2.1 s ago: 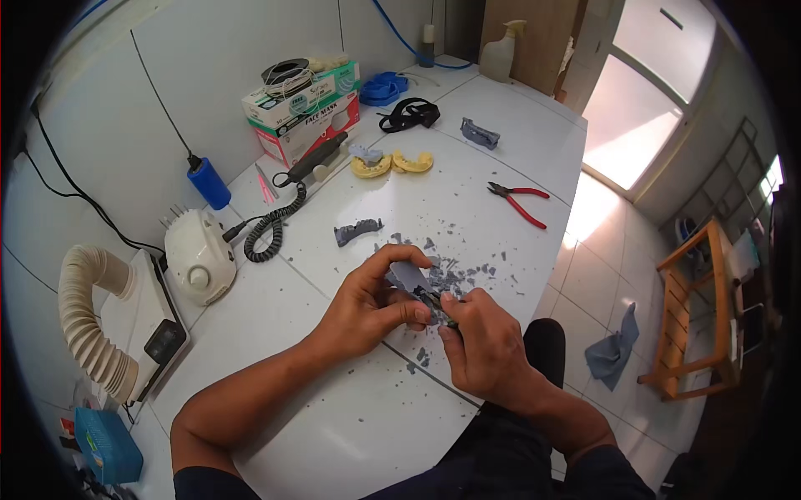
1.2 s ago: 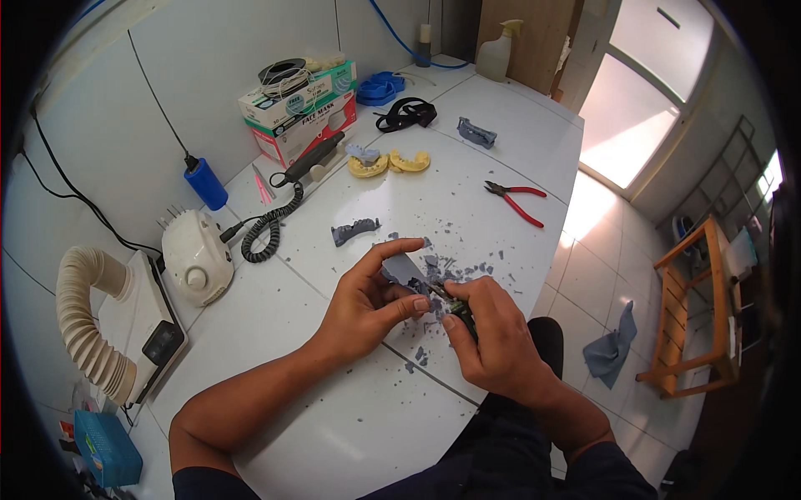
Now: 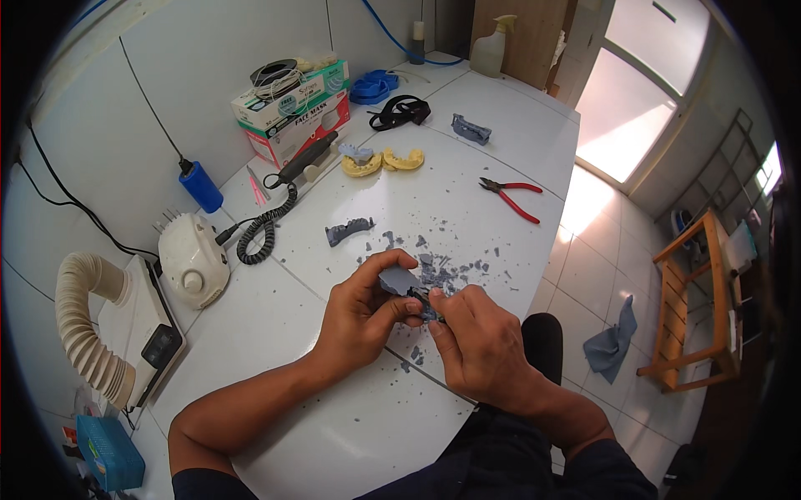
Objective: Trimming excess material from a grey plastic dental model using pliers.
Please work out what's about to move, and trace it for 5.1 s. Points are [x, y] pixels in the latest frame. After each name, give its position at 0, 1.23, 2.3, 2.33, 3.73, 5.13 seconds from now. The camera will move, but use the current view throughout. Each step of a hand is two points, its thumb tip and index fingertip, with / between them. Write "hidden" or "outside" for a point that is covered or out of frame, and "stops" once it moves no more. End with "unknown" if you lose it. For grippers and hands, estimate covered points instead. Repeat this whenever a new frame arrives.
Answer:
grey plastic dental model: [403, 286] [420, 261] [409, 264] [410, 265] [419, 279] [417, 279]
green and black pliers: [438, 311] [493, 295] [450, 319] [451, 320] [455, 319] [478, 304]
left hand: [414, 301]/[413, 263] [401, 285]/[401, 253] [415, 298]/[415, 257] [415, 298]/[415, 257] [410, 310]/[423, 259] [391, 279]/[428, 261]
right hand: [434, 328]/[435, 294] [486, 306]/[486, 276] [463, 298]/[436, 296] [463, 299]/[436, 296] [456, 297]/[437, 302] [473, 325]/[470, 282]

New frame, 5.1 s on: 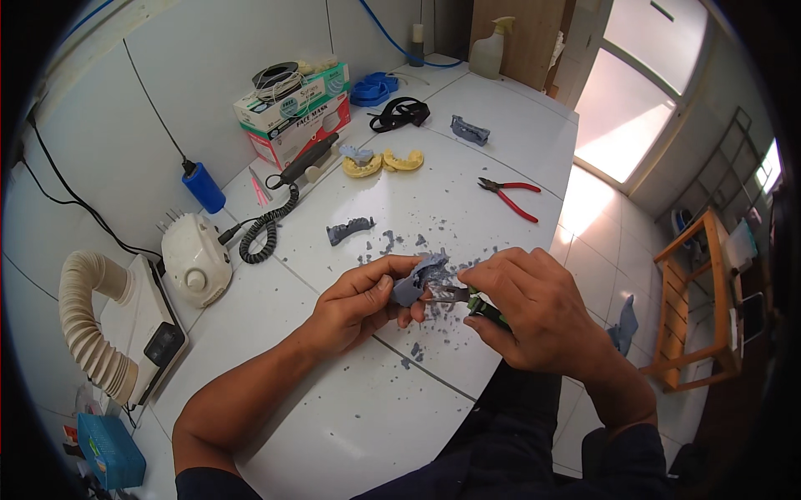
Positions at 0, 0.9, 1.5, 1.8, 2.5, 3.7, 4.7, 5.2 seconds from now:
grey plastic dental model: [417, 278] [412, 279] [409, 291] [411, 289] [404, 289] [405, 287] [414, 308] [415, 312]
green and black pliers: [477, 301] [462, 308] [456, 318] [452, 318] [448, 308] [445, 304] [456, 321] [455, 325]
left hand: [391, 278]/[428, 260] [414, 299]/[422, 271] [397, 271]/[413, 266] [399, 270]/[410, 267] [406, 289]/[382, 269] [409, 291]/[400, 261] [416, 312]/[414, 291] [416, 314]/[416, 293]
right hand: [472, 322]/[469, 280] [461, 301]/[467, 305] [466, 290]/[446, 317] [465, 291]/[440, 316] [447, 317]/[453, 312] [441, 316]/[445, 308] [447, 337]/[457, 315] [448, 336]/[454, 322]

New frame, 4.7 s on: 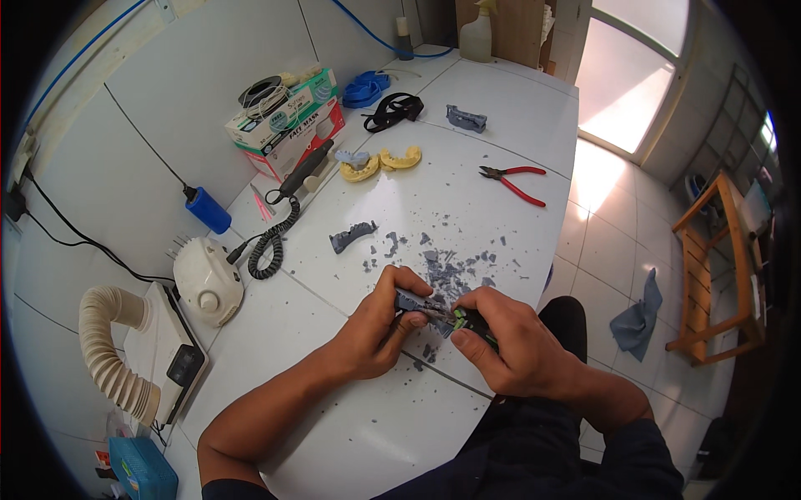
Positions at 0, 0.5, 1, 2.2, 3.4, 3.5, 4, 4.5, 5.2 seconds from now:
grey plastic dental model: [422, 309] [424, 313] [424, 308] [416, 298] [403, 303] [404, 306] [410, 313] [412, 317] [419, 312]
left hand: [424, 313]/[421, 292] [424, 315]/[423, 294] [420, 309]/[422, 292] [421, 305]/[414, 283] [419, 312]/[416, 287] [420, 316]/[416, 289] [423, 330]/[411, 286] [426, 334]/[414, 294] [430, 329]/[420, 293]
right hand: [456, 337]/[466, 313] [457, 336]/[465, 320] [455, 328]/[471, 326] [457, 327]/[474, 313] [456, 335]/[481, 321] [456, 337]/[481, 319] [460, 345]/[479, 318] [452, 346]/[467, 320] [448, 337]/[470, 327]

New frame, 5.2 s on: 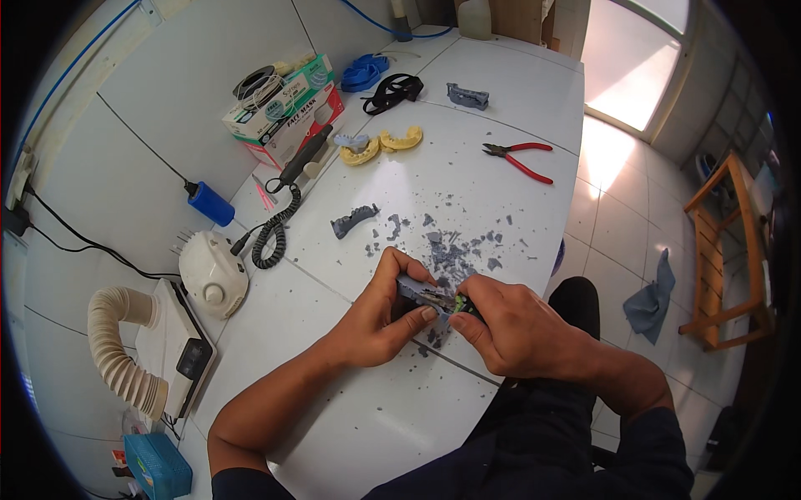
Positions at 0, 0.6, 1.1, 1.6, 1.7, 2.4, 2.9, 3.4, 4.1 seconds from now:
grey plastic dental model: [423, 296] [432, 299] [437, 309] [438, 307] [438, 306] [439, 300] [438, 295] [429, 286] [428, 294]
green and black pliers: [462, 304] [464, 305] [474, 311] [471, 311] [472, 310] [475, 309] [476, 301] [479, 292] [469, 300]
left hand: [434, 313]/[424, 277] [443, 308]/[426, 279] [446, 318]/[438, 292] [450, 320]/[437, 291] [451, 318]/[438, 289] [449, 310]/[438, 287] [446, 303]/[433, 278] [437, 298]/[422, 273] [439, 304]/[424, 277]
right hand: [453, 322]/[477, 311] [463, 315]/[469, 309] [473, 320]/[468, 297] [471, 309]/[472, 306] [469, 310]/[473, 304] [469, 306]/[481, 308] [466, 305]/[484, 303] [467, 304]/[488, 298] [454, 311]/[475, 297]

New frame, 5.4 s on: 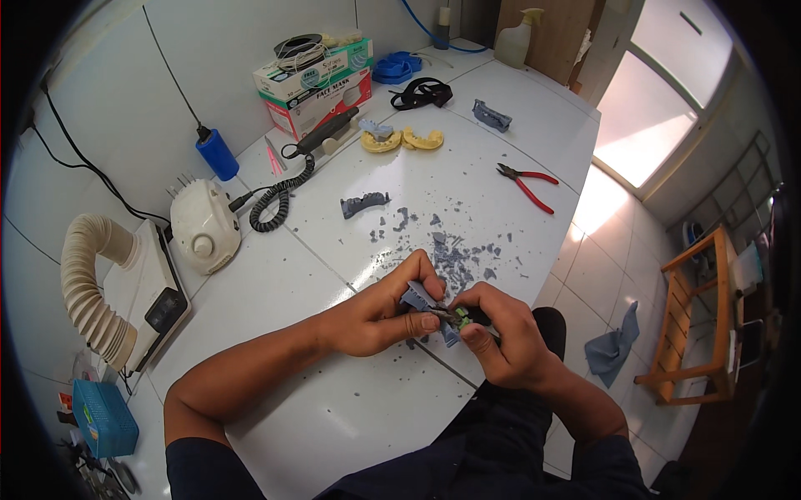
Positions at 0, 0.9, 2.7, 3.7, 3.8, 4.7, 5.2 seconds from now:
grey plastic dental model: [428, 307] [425, 306] [430, 308] [437, 306] [439, 306] [427, 297] [416, 296]
green and black pliers: [463, 317] [460, 318] [462, 319] [465, 315] [466, 315] [493, 310] [488, 314]
left hand: [440, 322]/[431, 298] [439, 324]/[430, 293] [440, 324]/[434, 293] [442, 320]/[437, 292] [442, 320]/[437, 293] [435, 308]/[431, 280] [413, 296]/[420, 273]
right hand: [455, 331]/[459, 311] [449, 334]/[460, 310] [455, 322]/[465, 320] [463, 314]/[466, 320] [464, 312]/[466, 319] [493, 312]/[485, 315] [474, 331]/[484, 306]

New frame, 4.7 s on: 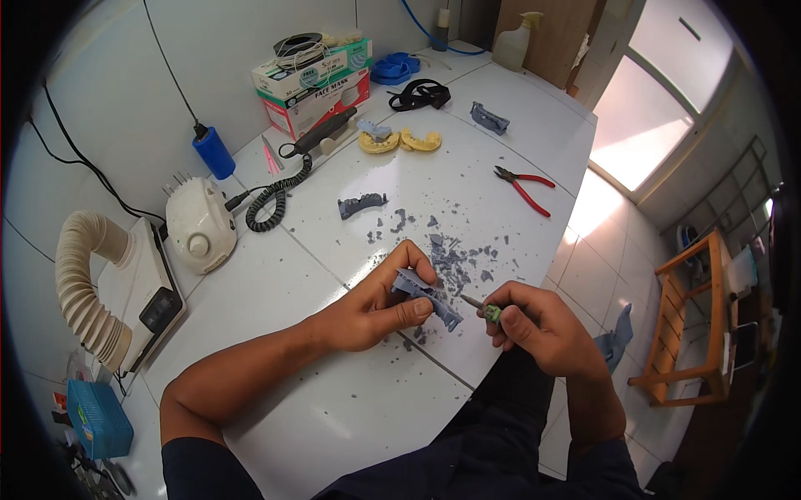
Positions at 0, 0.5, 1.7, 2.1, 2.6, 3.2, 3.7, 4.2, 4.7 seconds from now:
grey plastic dental model: [427, 299] [416, 298] [402, 230] [404, 248] [413, 248] [427, 258] [436, 279] [417, 241] [431, 247]
green and black pliers: [492, 312] [487, 316] [470, 314] [470, 318] [474, 292] [463, 278] [454, 289] [482, 280] [484, 270]
left hand: [435, 310]/[430, 282] [414, 298]/[419, 275] [384, 257]/[391, 246] [375, 262]/[381, 257] [385, 265]/[387, 260] [397, 279]/[403, 276] [412, 298]/[411, 299] [401, 264]/[394, 254] [414, 266]/[417, 234]
right hand: [493, 314]/[484, 317] [473, 333]/[483, 308] [452, 327]/[477, 298] [452, 333]/[475, 303] [459, 307]/[475, 288] [453, 295]/[473, 280] [444, 300]/[469, 292] [470, 289]/[489, 281] [471, 281]/[491, 274]

